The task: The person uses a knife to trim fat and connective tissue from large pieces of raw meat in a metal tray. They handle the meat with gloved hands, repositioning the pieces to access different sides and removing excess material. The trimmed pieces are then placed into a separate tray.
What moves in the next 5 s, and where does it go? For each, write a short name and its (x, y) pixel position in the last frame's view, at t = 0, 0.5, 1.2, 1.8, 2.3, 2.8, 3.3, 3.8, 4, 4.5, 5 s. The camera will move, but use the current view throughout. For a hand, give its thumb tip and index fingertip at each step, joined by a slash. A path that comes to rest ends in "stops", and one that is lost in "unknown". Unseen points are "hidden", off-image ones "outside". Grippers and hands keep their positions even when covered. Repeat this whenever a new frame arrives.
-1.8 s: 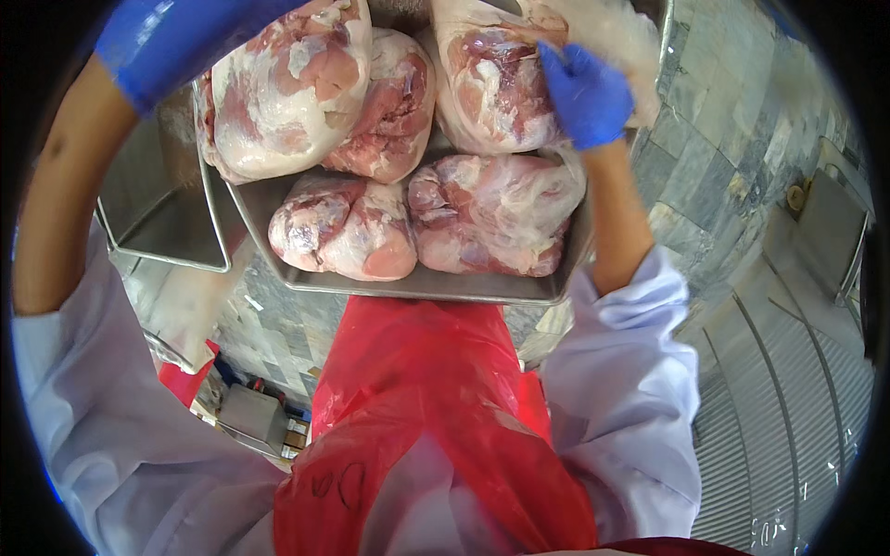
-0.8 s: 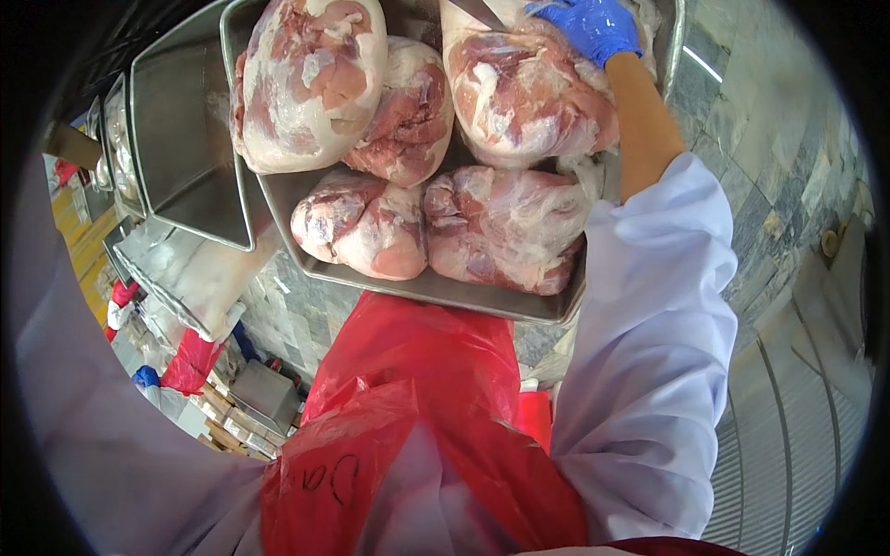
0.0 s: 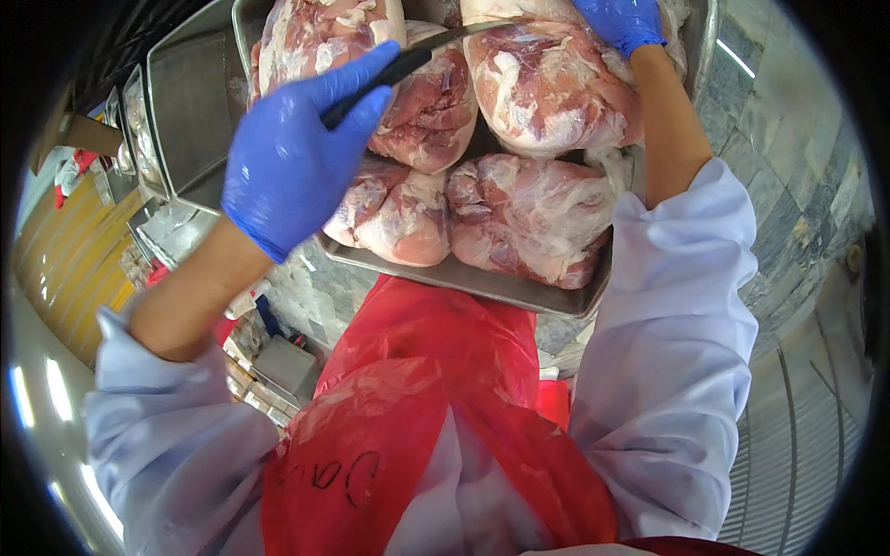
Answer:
black-handled knife: (431, 44) (454, 88) (421, 8) (433, 66) (437, 79) (377, 39) outside (463, 46) (468, 66) (471, 86) (367, 90)
translucent plastic meat wrap: (667, 31) (668, 25) (663, 20) (669, 36) (680, 37) (654, 18) (632, 0) (656, 29) (658, 32) (665, 32) (652, 15)
left hand: (376, 99)/(382, 59) (426, 168)/(424, 123) (363, 9)/outside (400, 130)/(402, 90) (410, 139)/(412, 103) (315, 76)/(345, 33) outside (418, 101)/(427, 57) (433, 128)/(437, 80) (449, 148)/(450, 104) (325, 154)/(339, 105)
right hand: outside outside outside outside outside outside outside/(619, 8) outside outside outside (636, 45)/(665, 64)

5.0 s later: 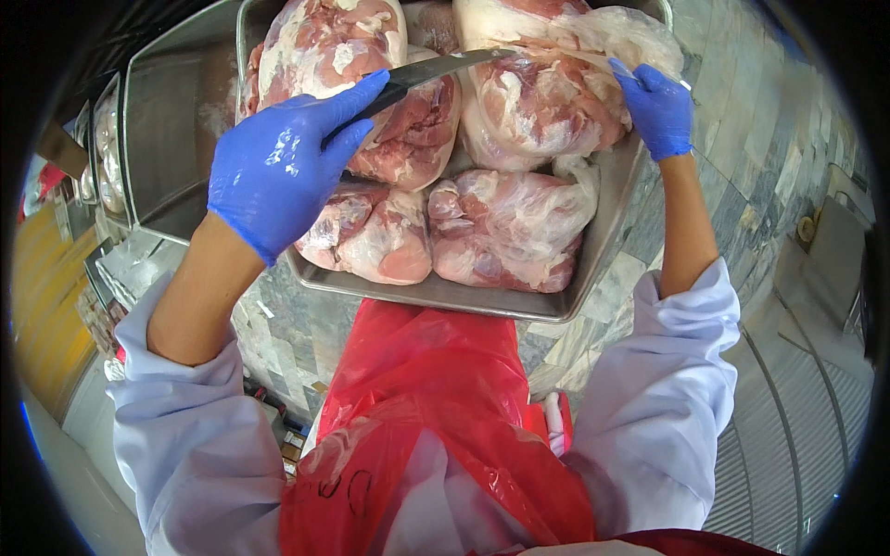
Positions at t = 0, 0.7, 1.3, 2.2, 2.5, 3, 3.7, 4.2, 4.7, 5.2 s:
black-handled knife: (417, 72) (498, 38) (457, 105) (386, 125) (444, 89) (390, 160) (473, 175) (507, 83) (471, 104) (480, 125)
large raw meat piece: (538, 69) (541, 70) (538, 84) (537, 98) (513, 120) (484, 128) (479, 121) (514, 89) (537, 80) (541, 83)
translucent plastic meat wrap: (626, 42) (633, 41) (631, 64) (564, 172) (540, 204) (540, 177) (513, 166) (542, 122) (573, 114) (594, 124)
left hand: (365, 127)/(384, 83) (455, 48)/(473, 28) (414, 155)/(425, 121) (343, 191)/(339, 153) (379, 157)/(381, 107) (313, 207)/(345, 163) (426, 220)/(430, 175) (476, 101)/(490, 68) (435, 159)/(442, 119) (463, 177)/(462, 145)
right hand: (613, 66)/(633, 82) (623, 72)/(650, 95) (637, 77)/(653, 95) (459, 189)/(476, 206) (421, 225)/(440, 230) (445, 208)/(463, 209) (404, 207)/(417, 207) (447, 153)/(458, 157) (496, 164)/(502, 162) (514, 177)/(524, 170)

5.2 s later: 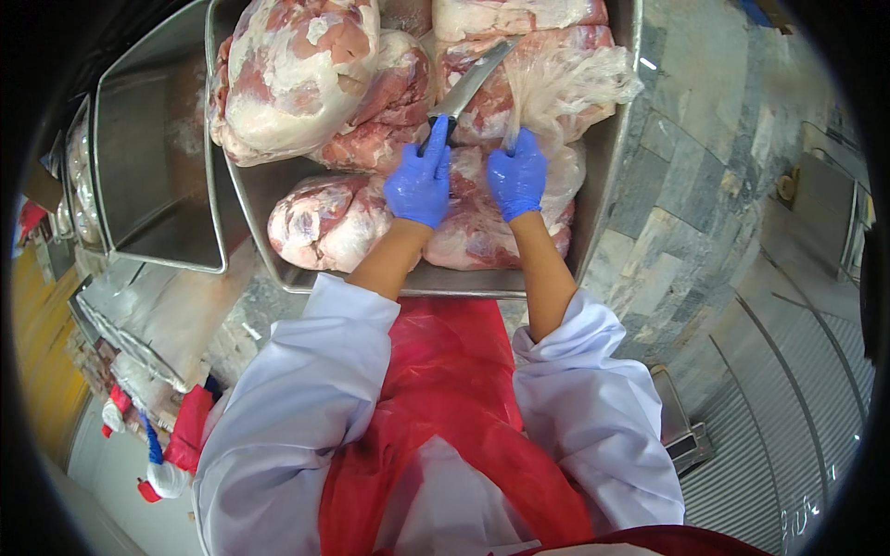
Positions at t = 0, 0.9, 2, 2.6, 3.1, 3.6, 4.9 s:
black-handled knife: (459, 97) (359, 89) (418, 49) outside outside outside outside
translucent plastic meat wrap: (573, 86) (618, 62) (604, 62) (586, 49) (584, 53) (586, 46) (580, 42)
left hand: (446, 152)/(442, 118) (311, 166)/(316, 117) (357, 103)/(376, 56) outside outside outside (406, 20)/outside
right hand: (498, 147)/(507, 140) (641, 40)/(675, 42) (600, 38)/(600, 30) (602, 35)/(603, 20) (598, 35)/(600, 19) (598, 35)/(599, 21) (606, 26)/(606, 14)

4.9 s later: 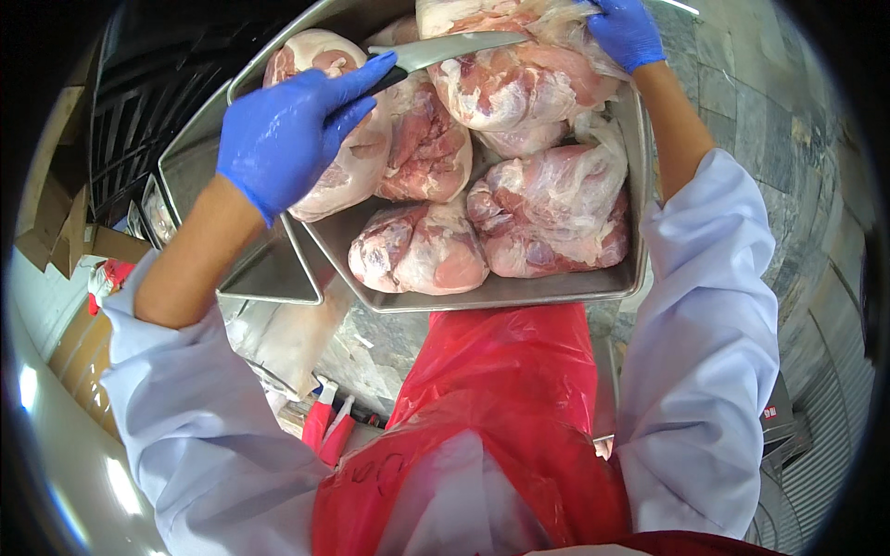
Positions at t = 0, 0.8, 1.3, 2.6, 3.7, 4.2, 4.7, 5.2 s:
black-handled knife: (417, 54) (459, 83) (454, 86) (470, 85) (448, 22) (490, 55) (489, 108) (478, 36)
left hand: (365, 104)/(397, 59) (430, 138)/(439, 100) (423, 142)/(435, 102) (454, 133)/(458, 100) (403, 29)/(418, 12) (450, 85)/(464, 51) (472, 162)/(467, 124) (445, 53)/(447, 42)
right hand: outside (595, 3)/outside outside outside outside outside outside outside

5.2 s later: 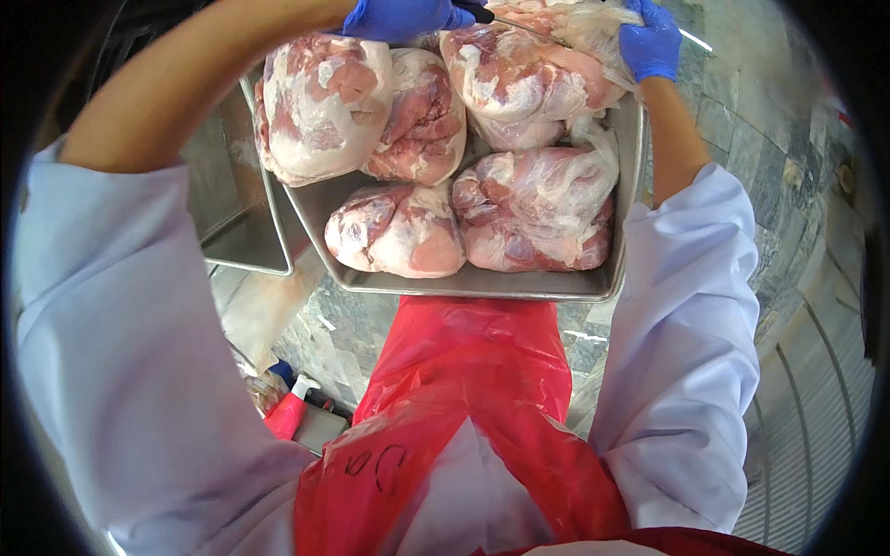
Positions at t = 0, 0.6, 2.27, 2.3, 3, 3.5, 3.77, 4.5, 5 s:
black-handled knife: (501, 21) (493, 78) (496, 70) (495, 68) (441, 106) (439, 127) (435, 126) (399, 166) (375, 265)
translucent plastic meat wrap: (595, 31) (600, 36) (608, 48) (605, 46) (639, 57) (650, 42) (678, 89) (619, 66) (634, 102)
left hand: (466, 30)/(468, 22) (473, 121)/(481, 84) (469, 114)/(487, 81) (464, 113)/(482, 80) (408, 159)/(418, 123) (403, 187)/(406, 146) (398, 185)/(404, 142) (374, 239)/(364, 194) (372, 317)/(354, 285)
right hand: outside/(621, 1) (643, 1)/(633, 6) (607, 27)/(628, 34) (610, 24)/(628, 31) outside (625, 77)/(629, 65) (706, 149)/(705, 125) (574, 50)/(626, 6) (602, 66)/(600, 56)

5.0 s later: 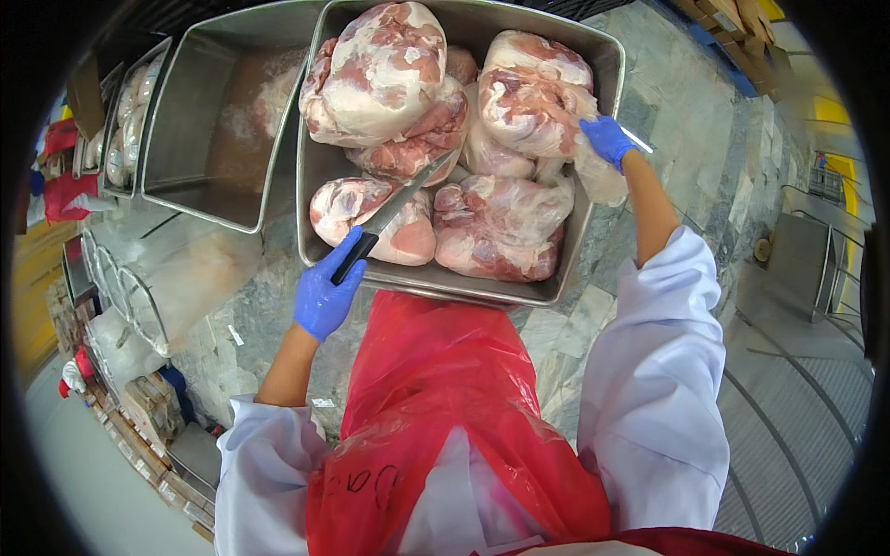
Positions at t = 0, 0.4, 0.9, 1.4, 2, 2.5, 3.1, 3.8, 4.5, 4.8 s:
black-handled knife: (385, 214) (343, 210) (338, 171) (316, 189) (336, 204) (329, 183) (323, 172) (393, 204) (429, 177) (427, 168)
large raw meat piece: (534, 93) (514, 126) (498, 155) (496, 144) (501, 147) (495, 164) (487, 179) (511, 160) (515, 158) (517, 143)
translucent plastic meat wrap: (595, 156) (526, 226) (432, 249) (439, 214) (445, 221) (437, 228) (399, 234) (435, 226) stops
left hand: (362, 264)/(357, 228) (322, 259)/(316, 228) (311, 224)/(310, 191) (300, 242)/(294, 212) (317, 257)/(309, 226) (304, 236)/(303, 203) (305, 231)/(298, 199) (361, 255)/(366, 218) (385, 216)/(418, 183) (394, 208)/(415, 174)
right hand: (579, 129)/(577, 124) (511, 199)/(512, 195) (423, 205)/(432, 192) (432, 225)/(460, 195) (496, 174)/(497, 193) (484, 187)/(485, 209) (378, 178)/(395, 175) (547, 136)/(570, 113) (553, 132)/(572, 111) (557, 131)/(582, 107)

